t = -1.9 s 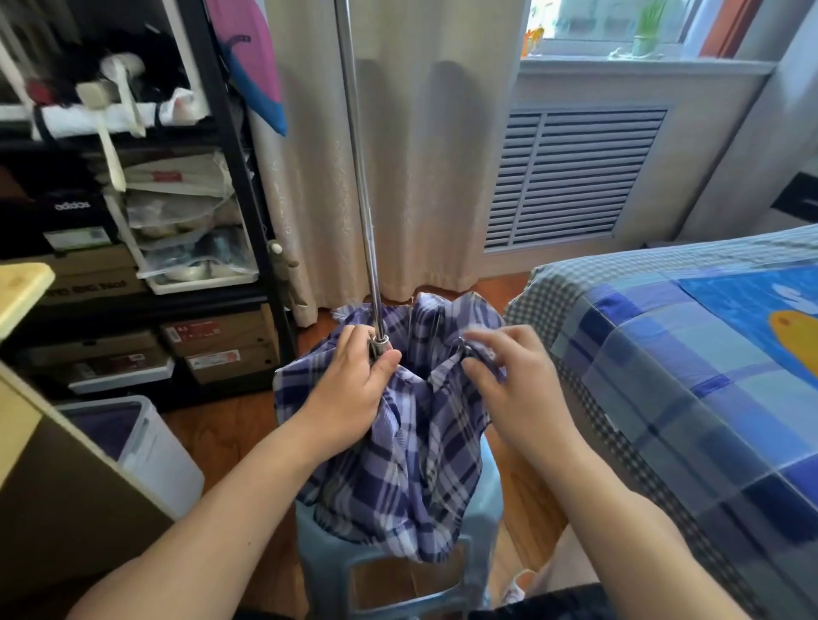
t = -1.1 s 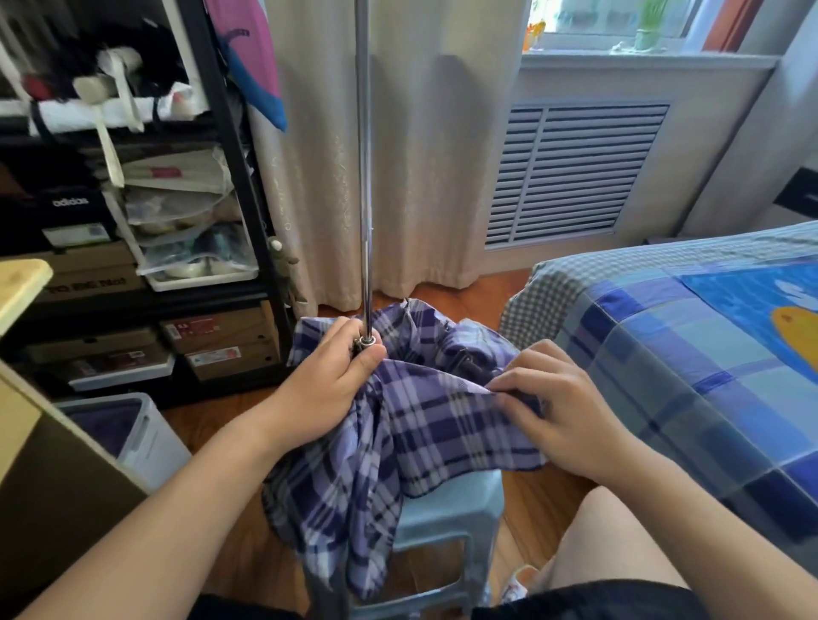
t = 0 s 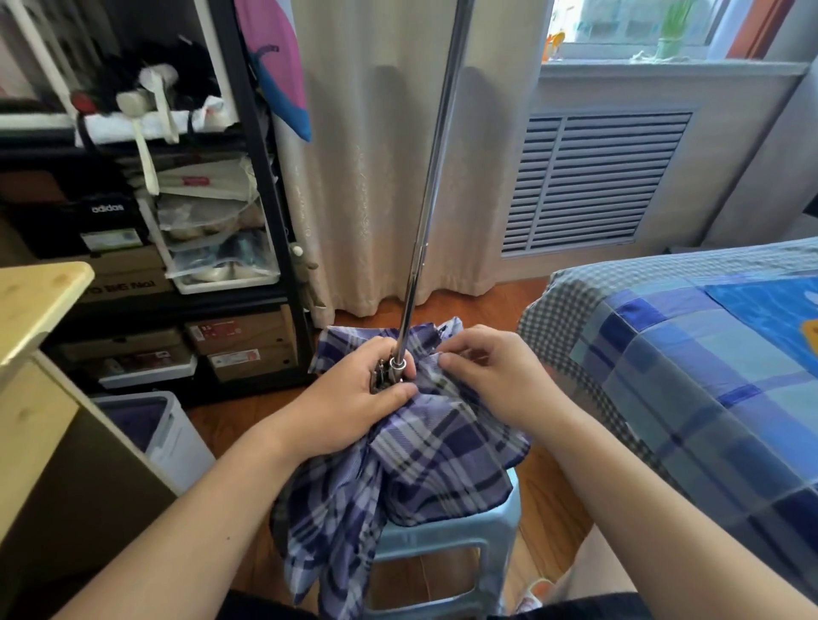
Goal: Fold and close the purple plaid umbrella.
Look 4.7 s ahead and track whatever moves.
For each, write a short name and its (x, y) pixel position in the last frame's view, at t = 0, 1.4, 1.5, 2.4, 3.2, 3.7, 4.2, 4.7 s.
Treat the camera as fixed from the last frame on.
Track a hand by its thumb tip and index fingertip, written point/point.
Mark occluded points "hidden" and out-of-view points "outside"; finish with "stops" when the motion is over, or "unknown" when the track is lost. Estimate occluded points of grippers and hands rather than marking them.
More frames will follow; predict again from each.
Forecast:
purple plaid umbrella: (406, 428) (378, 420) (387, 420) (387, 429) (395, 408) (414, 381) (426, 415) (434, 423)
left hand: (416, 386)/(413, 375) (376, 349)/(380, 360) (389, 357)/(395, 365) (405, 374)/(392, 368) (410, 331)/(389, 346) (406, 350)/(397, 348) (436, 345)/(405, 362) (431, 359)/(405, 376)
right hand: (439, 356)/(433, 357) (522, 392)/(493, 373) (473, 360)/(455, 327) (422, 353)/(409, 355) (401, 351)/(387, 354) outside outside outside

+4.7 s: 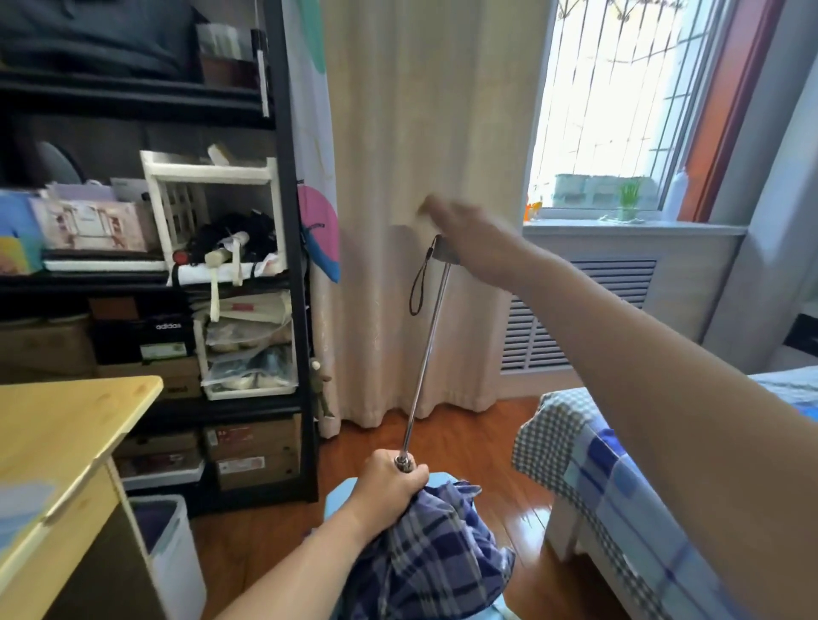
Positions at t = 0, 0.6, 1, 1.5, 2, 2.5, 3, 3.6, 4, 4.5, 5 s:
purple plaid umbrella: (419, 527) (419, 534) (424, 546) (429, 547) (434, 552) (407, 440) (389, 522) (397, 511) (400, 508) (401, 509) (410, 505)
left hand: (422, 471)/(400, 486) (423, 469)/(401, 489) (411, 465)/(420, 461) (451, 465)/(434, 456) (444, 484)/(440, 477) (335, 397)/(330, 379) (334, 561)/(338, 555) (376, 520)/(377, 522) (400, 531)/(382, 514) (391, 525)/(385, 511) (406, 508)/(395, 467)
right hand: (423, 205)/(417, 227) (361, 323)/(373, 365) (362, 408)/(376, 453) (366, 409)/(368, 448) (381, 422)/(401, 442) (439, 383)/(448, 393) (464, 520)/(462, 512) (433, 532)/(429, 508) (432, 523)/(435, 518) (435, 518)/(444, 522) (433, 501)/(441, 468)

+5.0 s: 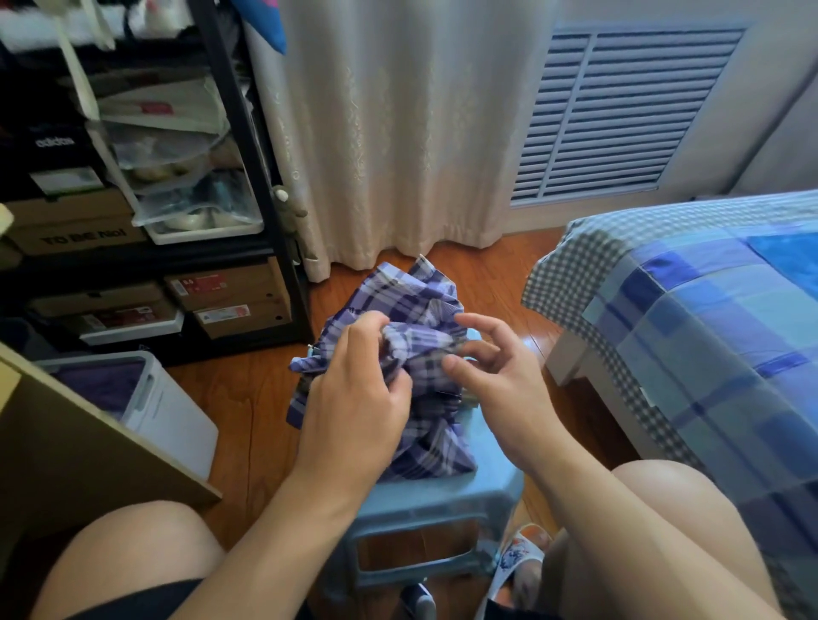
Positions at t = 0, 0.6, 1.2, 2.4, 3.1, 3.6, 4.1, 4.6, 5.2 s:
purple plaid umbrella: (412, 368) (393, 383) (393, 382) (394, 389) (395, 387) (401, 395) (395, 395) (392, 394) (395, 378)
left hand: (406, 372)/(387, 322) (337, 329)/(360, 336) (338, 349)/(357, 345) (369, 317)/(394, 298) (351, 321)/(364, 272) (381, 360)/(386, 285) (373, 467)/(381, 448) (320, 348)/(322, 326) (312, 386)/(302, 443)
right hand: (443, 360)/(453, 319) (463, 369)/(465, 335) (431, 396)/(456, 411) (469, 344)/(466, 325) (480, 336)/(484, 310) (466, 359)/(475, 321) (461, 443)/(457, 418) (472, 350)/(470, 347) (482, 314)/(489, 348)

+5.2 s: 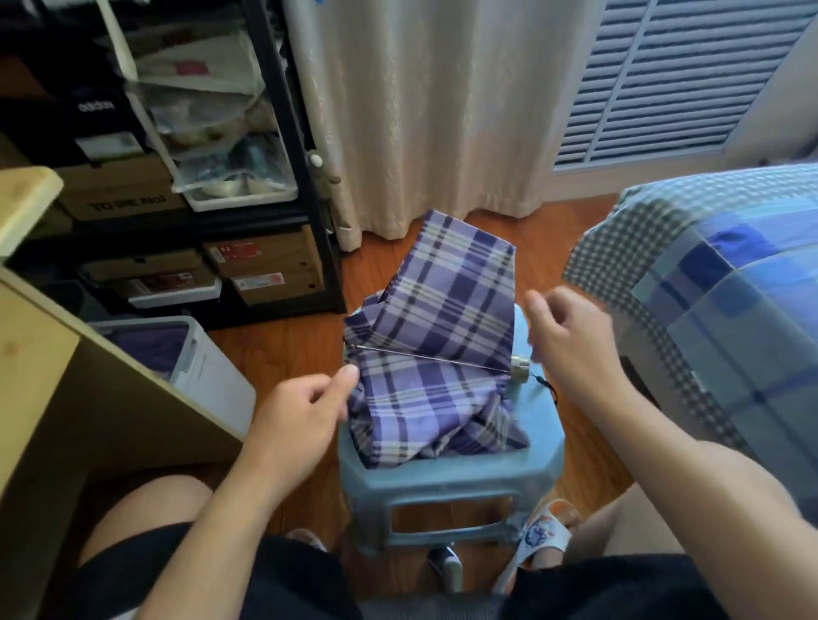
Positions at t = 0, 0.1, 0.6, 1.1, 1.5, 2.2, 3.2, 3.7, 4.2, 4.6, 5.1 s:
purple plaid umbrella: (437, 355) (437, 357) (439, 362) (433, 365) (430, 373) (432, 397) (433, 390) (439, 364) (442, 371) (446, 364) (449, 371)
left hand: (354, 361)/(343, 416) (423, 423)/(394, 459) (396, 290)/(395, 341) (376, 319)/(387, 320) (377, 328)/(382, 309) (388, 322)/(405, 295) (409, 243)/(420, 214) (357, 357)/(352, 322) (402, 300)/(394, 283) (388, 307)/(393, 311) (435, 283)/(442, 222)
right hand: (531, 292)/(536, 328) (518, 334)/(525, 376) (489, 432)/(508, 433) (470, 387)/(495, 346) (477, 406)/(488, 353) (490, 402)/(511, 337) (493, 316)/(497, 307) (512, 260)/(523, 264) (508, 297)/(523, 286) (537, 278)/(536, 259) (519, 322)/(531, 276)

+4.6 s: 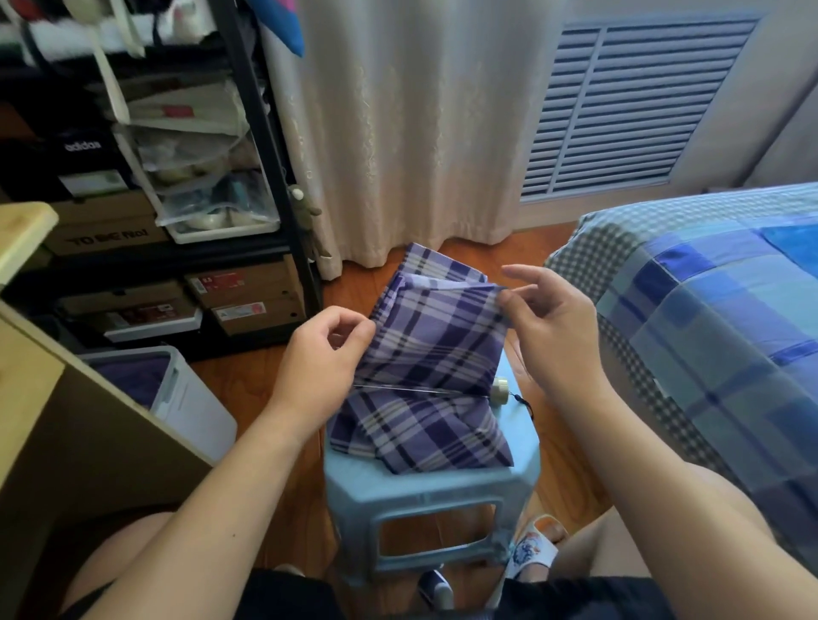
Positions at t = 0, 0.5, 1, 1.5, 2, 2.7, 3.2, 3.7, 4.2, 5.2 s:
purple plaid umbrella: (424, 373) (427, 378) (425, 378) (422, 374) (426, 372) (426, 362) (423, 382) (429, 397) (430, 397) (417, 363)
left hand: (370, 322)/(374, 326) (411, 297)/(415, 243) (400, 302)/(401, 274) (339, 312)/(346, 295) (353, 357)/(358, 366) (366, 417)/(359, 376) (350, 397)/(365, 383) (401, 364)/(377, 342) (442, 305)/(439, 316) (342, 384)/(347, 370)
right hand: (502, 292)/(500, 275) (488, 330)/(497, 290) (501, 323)/(508, 309) (470, 277)/(471, 277) (492, 346)/(504, 373) (511, 343)/(504, 297) (524, 333)/(541, 277) (489, 321)/(494, 291) (493, 342)/(487, 315) (476, 287)/(489, 308)

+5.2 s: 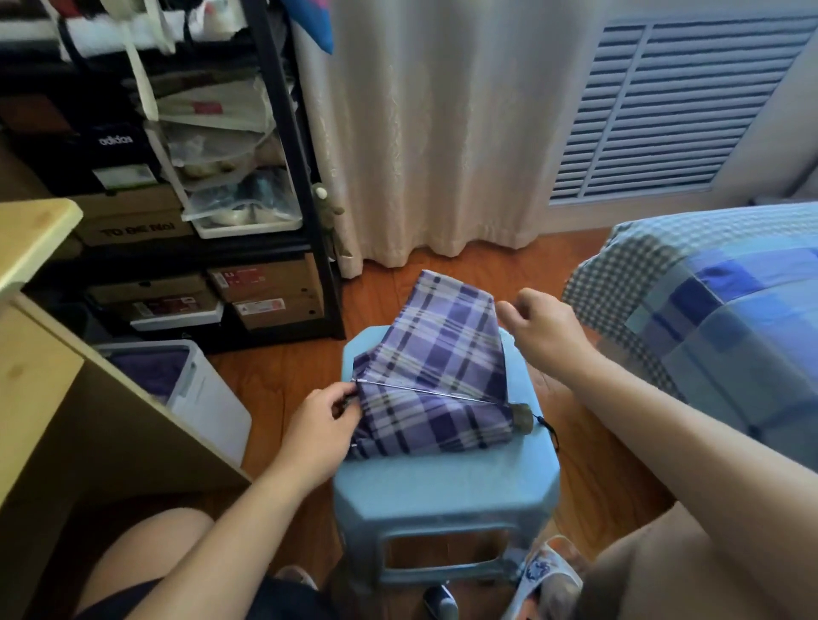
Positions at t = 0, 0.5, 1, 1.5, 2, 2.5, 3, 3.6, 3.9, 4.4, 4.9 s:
purple plaid umbrella: (435, 377) (423, 371) (416, 375) (416, 393) (423, 395) (431, 397) (426, 395) (428, 384) (426, 370) (430, 372) (433, 368)
left hand: (356, 395)/(362, 380) (375, 429)/(367, 377) (351, 391)/(357, 391) (381, 423)/(377, 432) (390, 324)/(403, 309) (401, 325)/(410, 301) (385, 328)/(396, 310) (411, 273)/(420, 254) (398, 263)/(403, 245) (394, 290)/(397, 256) (354, 383)/(359, 367)
right hand: (501, 300)/(513, 324) (489, 399)/(504, 417) (532, 336)/(530, 294) (489, 400)/(489, 344) (519, 351)/(526, 321) (496, 370)/(510, 316) (494, 380)/(491, 330) (493, 338)/(500, 302) (498, 283)/(500, 287) (480, 284)/(475, 301) (487, 302)/(484, 285)

